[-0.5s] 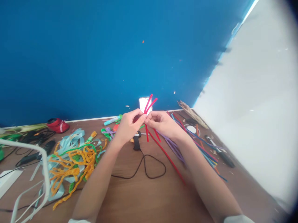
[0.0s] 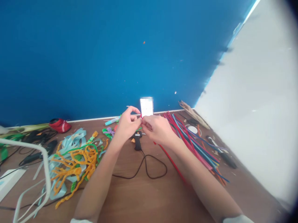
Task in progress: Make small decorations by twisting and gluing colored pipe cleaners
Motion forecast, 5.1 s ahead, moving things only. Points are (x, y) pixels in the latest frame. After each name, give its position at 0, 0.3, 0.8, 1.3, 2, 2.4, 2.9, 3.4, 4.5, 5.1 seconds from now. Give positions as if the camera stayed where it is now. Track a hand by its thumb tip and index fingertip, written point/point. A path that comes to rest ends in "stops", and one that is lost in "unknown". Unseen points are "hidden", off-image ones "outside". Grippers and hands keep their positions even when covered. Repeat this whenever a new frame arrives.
red twisted pipe cleaner figure: (141, 118) (143, 116) (142, 114) (140, 113) (147, 118) (145, 114) (147, 115) (148, 115) (149, 116) (149, 118)
left hand: (143, 119)/(140, 115) (146, 118)/(147, 115) (147, 117)/(145, 118) (147, 115)/(141, 104) (146, 118)/(147, 117) (146, 117)/(143, 125) (148, 116)/(147, 121) (149, 117)/(149, 122) (151, 118)/(148, 124) (149, 120)/(147, 125)
right hand: (145, 125)/(148, 129) (147, 118)/(148, 122) (144, 120)/(147, 124) (147, 120)/(148, 122) (149, 126)/(150, 125) (153, 122)/(151, 123) (153, 123)/(149, 122) (155, 123)/(150, 122) (151, 120)/(151, 125) (150, 121)/(151, 125)

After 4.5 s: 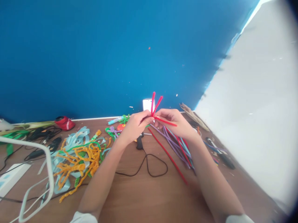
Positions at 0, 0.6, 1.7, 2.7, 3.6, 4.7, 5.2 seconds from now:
left hand: (155, 117)/(152, 123) (153, 119)/(151, 124) (155, 121)/(152, 126) (150, 116)/(150, 117) (156, 117)/(154, 121) (151, 114)/(151, 115) (157, 115)/(154, 123)
right hand: (155, 119)/(155, 123) (154, 120)/(154, 124) (157, 121)/(156, 123) (158, 110)/(159, 112) (155, 117)/(155, 118) (150, 113)/(152, 115) (156, 113)/(156, 115)

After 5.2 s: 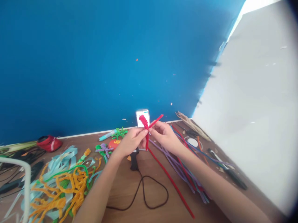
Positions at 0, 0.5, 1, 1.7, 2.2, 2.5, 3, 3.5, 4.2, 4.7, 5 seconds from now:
red twisted pipe cleaner figure: (146, 126) (145, 122) (152, 124) (141, 140) (142, 135) (144, 133) (144, 131) (145, 130) (146, 136) (142, 145) (149, 137)
left hand: (150, 131)/(148, 141) (145, 122)/(146, 136) (149, 132)/(155, 123) (145, 127)/(142, 139) (137, 129)/(137, 119) (147, 135)/(149, 124) (146, 132)/(146, 137) (147, 129)/(146, 131) (147, 135)/(153, 138) (146, 131)/(146, 148) (145, 130)/(148, 135)
right hand: (149, 130)/(149, 131) (148, 126)/(148, 132) (152, 123)/(150, 125) (146, 134)/(148, 140) (147, 127)/(147, 131) (150, 123)/(149, 128) (143, 132)/(145, 136) (146, 138)/(146, 143) (147, 130)/(150, 136) (153, 139)/(151, 144) (153, 130)/(153, 137)

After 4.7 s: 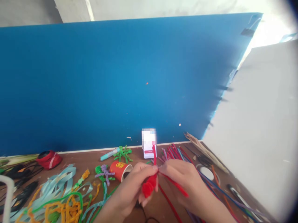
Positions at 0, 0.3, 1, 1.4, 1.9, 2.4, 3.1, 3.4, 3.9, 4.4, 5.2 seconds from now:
red twisted pipe cleaner figure: (151, 182) (160, 173) (154, 163) (157, 168) (149, 181) (158, 184) (159, 164) (162, 162) (170, 175) (167, 218) (174, 202)
left hand: (156, 164)/(156, 187) (155, 163)/(158, 169) (157, 161)/(149, 150) (157, 164)/(161, 163) (155, 164)/(153, 177) (155, 168)/(152, 199) (160, 184)/(169, 164) (156, 185)/(169, 158) (164, 196)/(170, 165) (164, 183)/(161, 214) (165, 187)/(172, 175)
right hand: (164, 175)/(162, 183) (165, 165)/(164, 174) (160, 179)/(159, 186) (162, 170)/(163, 180) (165, 177)/(162, 184) (163, 181)/(161, 189) (166, 177)/(166, 184) (168, 173)/(166, 180) (174, 181)/(181, 195) (166, 202)/(169, 214) (171, 181)/(171, 188)

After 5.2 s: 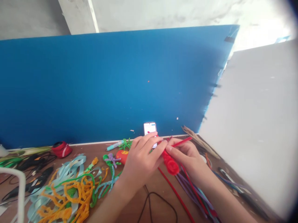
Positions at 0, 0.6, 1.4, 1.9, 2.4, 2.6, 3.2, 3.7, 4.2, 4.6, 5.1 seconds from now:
red twisted pipe cleaner figure: (169, 160) (171, 161) (165, 145) (160, 154) (158, 155) (165, 154) (166, 152) (159, 152) (159, 150) (151, 146) (156, 149)
left hand: (163, 153)/(168, 144) (165, 164)/(161, 165) (157, 150)/(162, 141) (163, 154)/(162, 160) (158, 144)/(157, 154) (159, 151)/(162, 140) (164, 157)/(161, 164) (163, 161)/(157, 177) (163, 153)/(159, 168) (158, 151)/(157, 166) (164, 156)/(163, 166)
right hand: (167, 145)/(167, 154) (163, 160)/(167, 168) (165, 157)/(173, 168) (164, 160)/(169, 168) (164, 155)/(166, 161) (171, 150)/(173, 160) (166, 159)/(170, 164) (170, 163)/(166, 167) (169, 158)/(163, 158) (168, 141)/(169, 156) (161, 155)/(169, 165)

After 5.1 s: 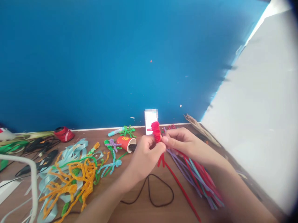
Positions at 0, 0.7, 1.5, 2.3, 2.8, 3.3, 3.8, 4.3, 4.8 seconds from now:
red twisted pipe cleaner figure: (157, 134) (167, 156) (171, 170) (171, 173) (152, 133) (164, 148) (164, 146) (154, 130) (157, 128)
left hand: (164, 142)/(163, 152) (172, 144)/(172, 148) (174, 156)/(168, 164) (166, 158)/(172, 161) (167, 141)/(161, 152) (159, 141)/(165, 142) (165, 142)/(169, 141) (162, 131)/(174, 144) (157, 127)/(170, 133)
right hand: (162, 140)/(169, 151) (175, 139)/(175, 147) (178, 153)/(173, 153) (178, 157)/(180, 161) (173, 151)/(165, 153) (171, 144)/(168, 146) (169, 144)/(172, 145) (170, 140)/(173, 144) (173, 136)/(174, 142)

